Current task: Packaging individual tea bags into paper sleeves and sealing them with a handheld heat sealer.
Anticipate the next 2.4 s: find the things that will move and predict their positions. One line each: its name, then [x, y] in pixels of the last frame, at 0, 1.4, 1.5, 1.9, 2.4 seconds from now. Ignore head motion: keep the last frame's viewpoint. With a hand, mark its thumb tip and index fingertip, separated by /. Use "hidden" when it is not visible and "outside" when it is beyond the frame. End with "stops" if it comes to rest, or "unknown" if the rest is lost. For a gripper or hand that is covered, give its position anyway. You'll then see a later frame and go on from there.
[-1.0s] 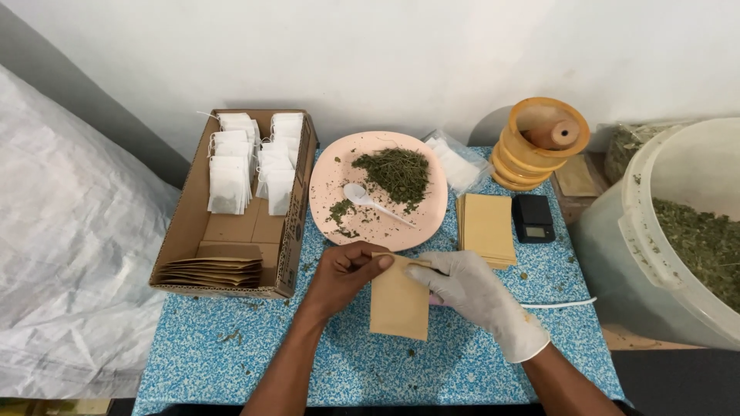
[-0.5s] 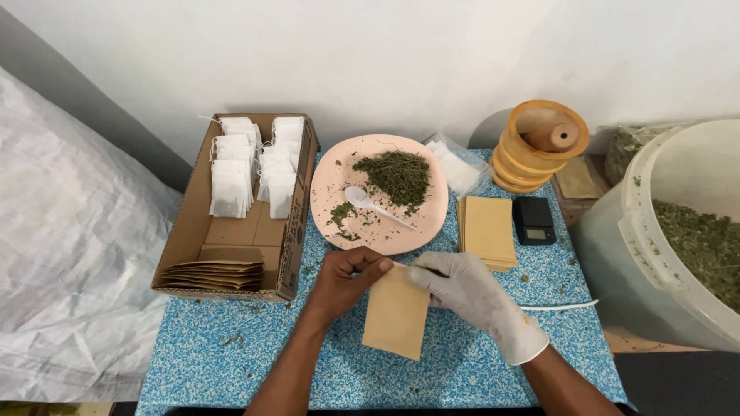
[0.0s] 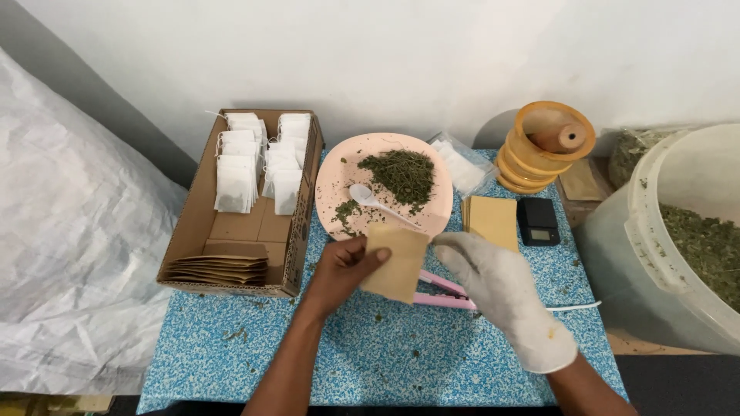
brown paper sleeve: [394, 262] [385, 251] [391, 258] [397, 262] [401, 262]
pink handheld heat sealer: [449, 295] [452, 253] [436, 249] [421, 251] [422, 248]
right hand: [442, 249]/[435, 237] [446, 279]/[455, 232] [439, 271]/[444, 231] [427, 272]/[427, 237] [427, 270]/[423, 236]

